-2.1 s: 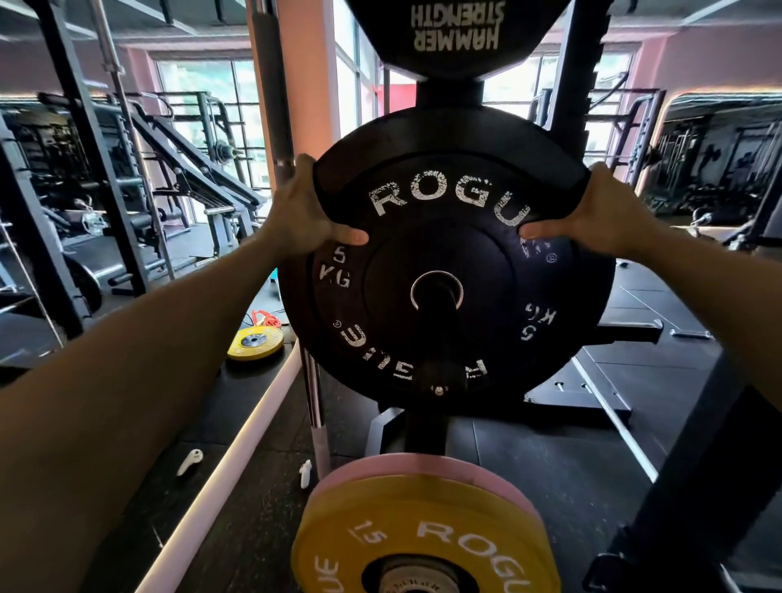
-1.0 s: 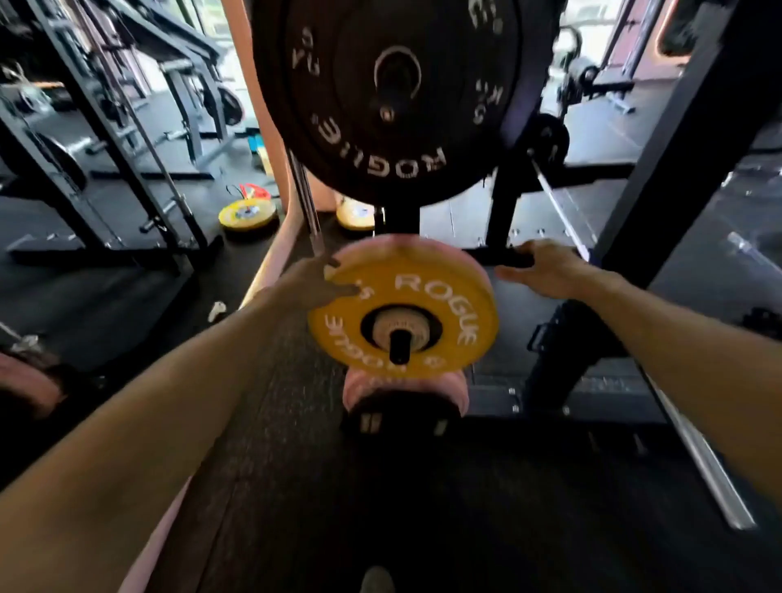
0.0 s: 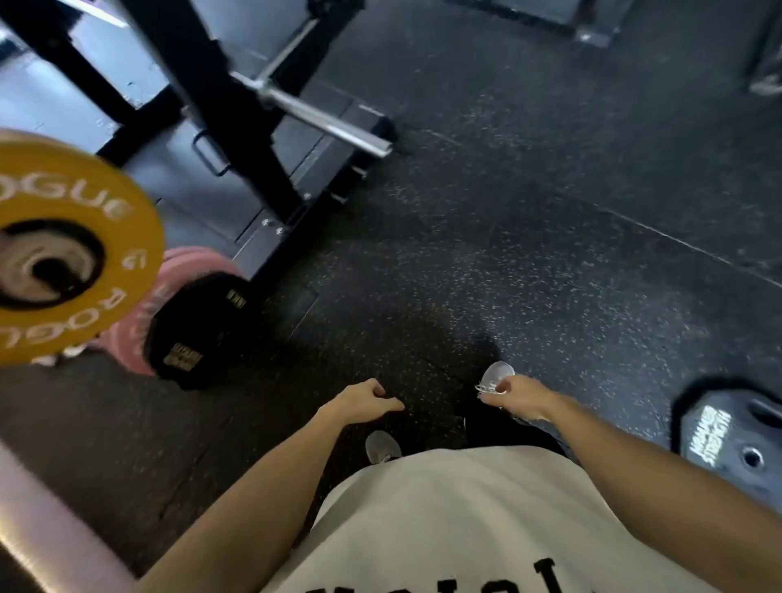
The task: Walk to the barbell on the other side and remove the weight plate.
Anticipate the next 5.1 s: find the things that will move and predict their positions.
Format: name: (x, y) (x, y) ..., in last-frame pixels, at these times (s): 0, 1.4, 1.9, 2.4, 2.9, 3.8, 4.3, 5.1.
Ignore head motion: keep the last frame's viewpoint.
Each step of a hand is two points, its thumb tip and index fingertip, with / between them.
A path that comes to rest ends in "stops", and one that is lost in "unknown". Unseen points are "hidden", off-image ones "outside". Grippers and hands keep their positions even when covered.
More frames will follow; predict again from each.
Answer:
left hand: (408, 400)/(387, 390) (590, 70)/(563, 87) outside outside outside outside outside outside
right hand: (485, 392)/(498, 397) (652, 76)/(653, 87) outside outside outside outside outside outside

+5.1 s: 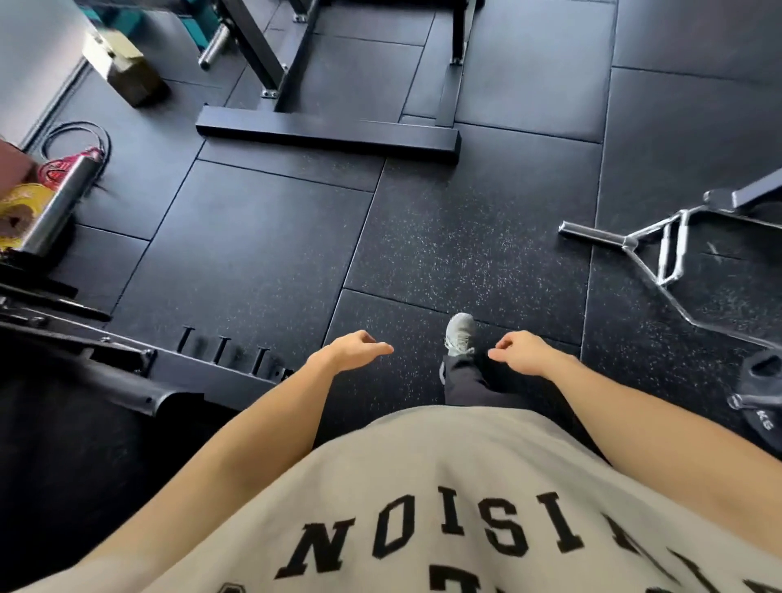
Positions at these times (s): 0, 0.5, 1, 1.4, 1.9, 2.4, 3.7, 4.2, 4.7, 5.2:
left hand: (393, 349)/(374, 347) (364, 195)/(352, 211) (275, 107)/(268, 130) (212, 63)/(209, 89) (150, 20)/(150, 48) (88, 28)/(93, 54) outside/(12, 95) outside outside (26, 255)/(43, 263)
right hand: (489, 353)/(496, 355) (445, 174)/(452, 178) (336, 76)/(345, 82) (270, 36)/(280, 43) outside outside/(144, 0) outside outside outside outside

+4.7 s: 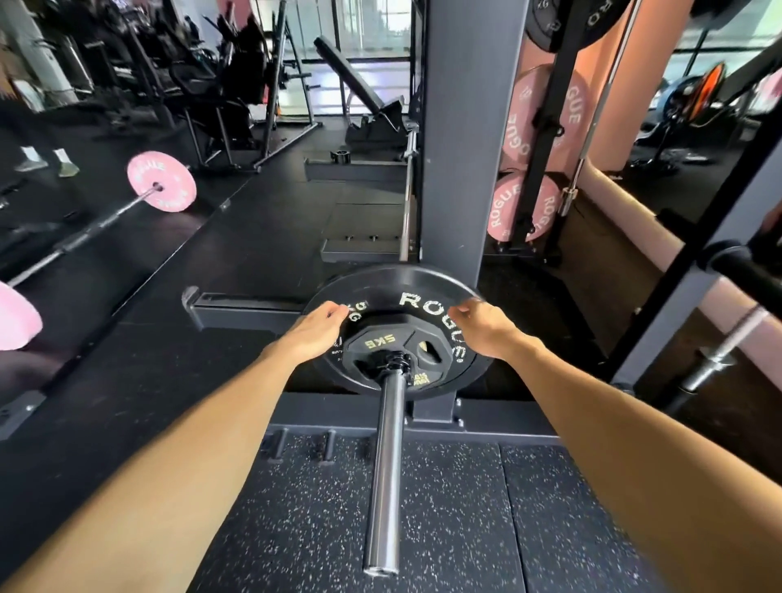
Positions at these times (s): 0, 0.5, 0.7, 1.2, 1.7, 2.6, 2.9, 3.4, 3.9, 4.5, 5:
black barbell collar clamp: (393, 364) (393, 364) (393, 364) (394, 364) (396, 366) (396, 370) (396, 367) (396, 368) (399, 385) (393, 470) (387, 537)
left hand: (342, 307)/(344, 318) (350, 356)/(355, 369) (361, 358)/(365, 370) (372, 363)/(377, 372) (373, 362)/(375, 368) (390, 351)/(386, 365) (397, 356)/(408, 364) (394, 360)/(403, 362) (389, 378)/(398, 389) (385, 468)/(390, 464) (376, 529)/(387, 555)
right hand: (448, 312)/(453, 322) (420, 360)/(423, 374) (420, 374)/(410, 364) (419, 377)/(410, 365) (423, 385)/(415, 373) (392, 352)/(408, 377) (398, 349)/(409, 362) (416, 355)/(413, 379) (422, 375)/(421, 402) (420, 462)/(415, 499) (422, 512)/(412, 552)

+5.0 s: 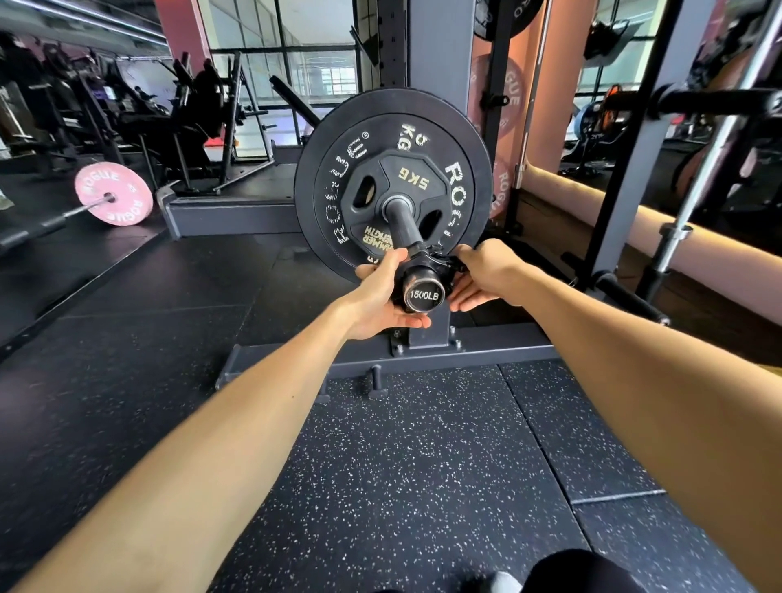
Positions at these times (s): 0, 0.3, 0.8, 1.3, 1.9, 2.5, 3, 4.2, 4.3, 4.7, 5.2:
black barbell collar clamp: (424, 276) (425, 293) (415, 308) (264, 269) (203, 192) (216, 183) (219, 187) stops
left hand: (414, 252)/(428, 282) (418, 266)/(435, 304) (400, 274)/(417, 330) (266, 272)/(230, 245) (212, 206)/(179, 185) (222, 191)/(201, 181) (221, 201)/(185, 178) (346, 202)/(328, 183) (360, 200)/(342, 177) (363, 186)/(349, 167) (358, 197)/(356, 182)
right hand: (457, 246)/(453, 289) (462, 257)/(458, 304) (459, 261)/(451, 310) (305, 231)/(314, 270) (248, 184)/(247, 186) (240, 171)/(247, 182) (243, 175)/(252, 188) (378, 201)/(402, 201) (406, 200)/(427, 195) (437, 216)/(459, 201) (441, 208)/(445, 201)

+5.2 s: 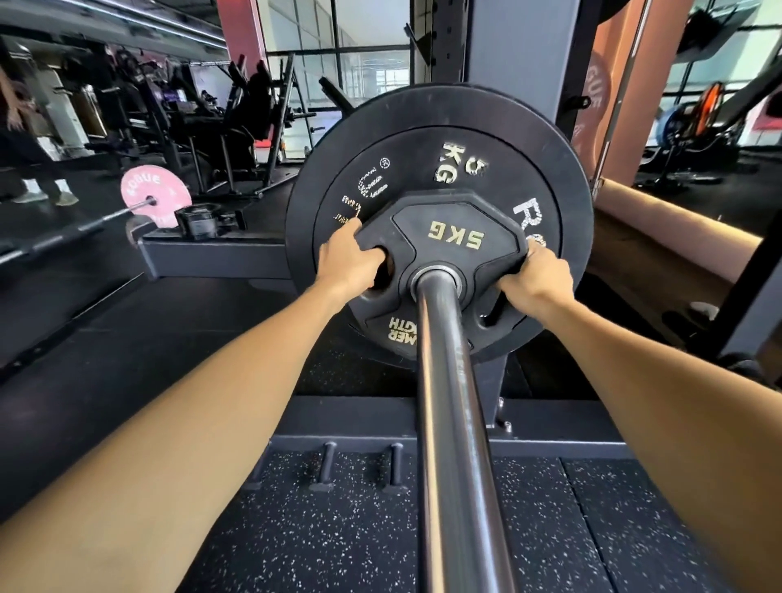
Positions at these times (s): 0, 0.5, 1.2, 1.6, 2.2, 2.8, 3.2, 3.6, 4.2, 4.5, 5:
Hammer Strength 5 kg grip plate: (436, 279) (446, 365) (468, 565) outside hidden hidden hidden hidden hidden hidden hidden
left hand: (373, 259)/(374, 232) (349, 349)/(326, 288) (291, 528)/(303, 432) (204, 546)/(256, 442) unknown
right hand: (506, 279)/(512, 265) (556, 360)/(536, 321) (678, 546)/(646, 451) (781, 581)/(733, 476) unknown

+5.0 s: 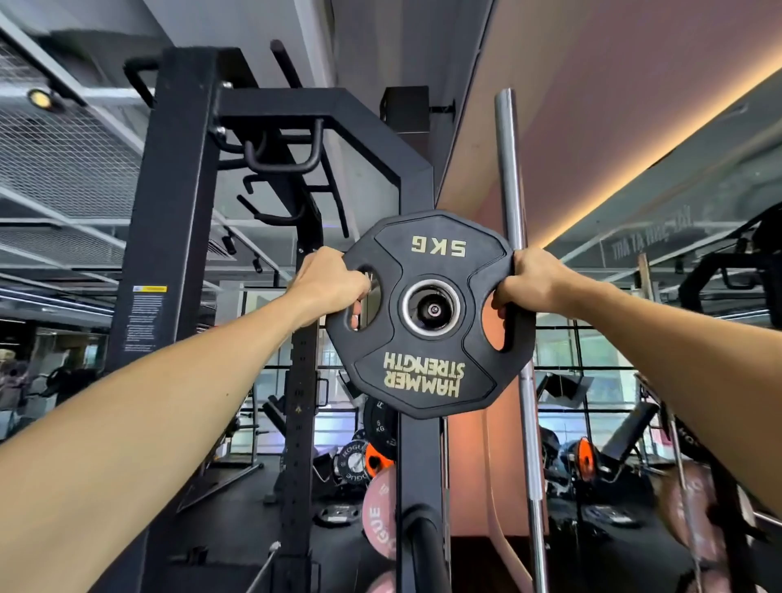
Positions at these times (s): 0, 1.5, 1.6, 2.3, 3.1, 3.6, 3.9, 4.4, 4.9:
Hammer Strength 5 kg grip plate: (430, 312) (421, 326) (420, 325) (420, 325) hidden hidden hidden hidden hidden
left hand: (362, 294)/(358, 294) (370, 336)/(356, 344) (369, 364)/(358, 372) (196, 543)/(192, 499) outside outside outside outside outside
right hand: (506, 295)/(497, 299) (470, 350)/(480, 350) (467, 376)/(480, 374) (343, 509)/(370, 479) outside outside outside outside outside

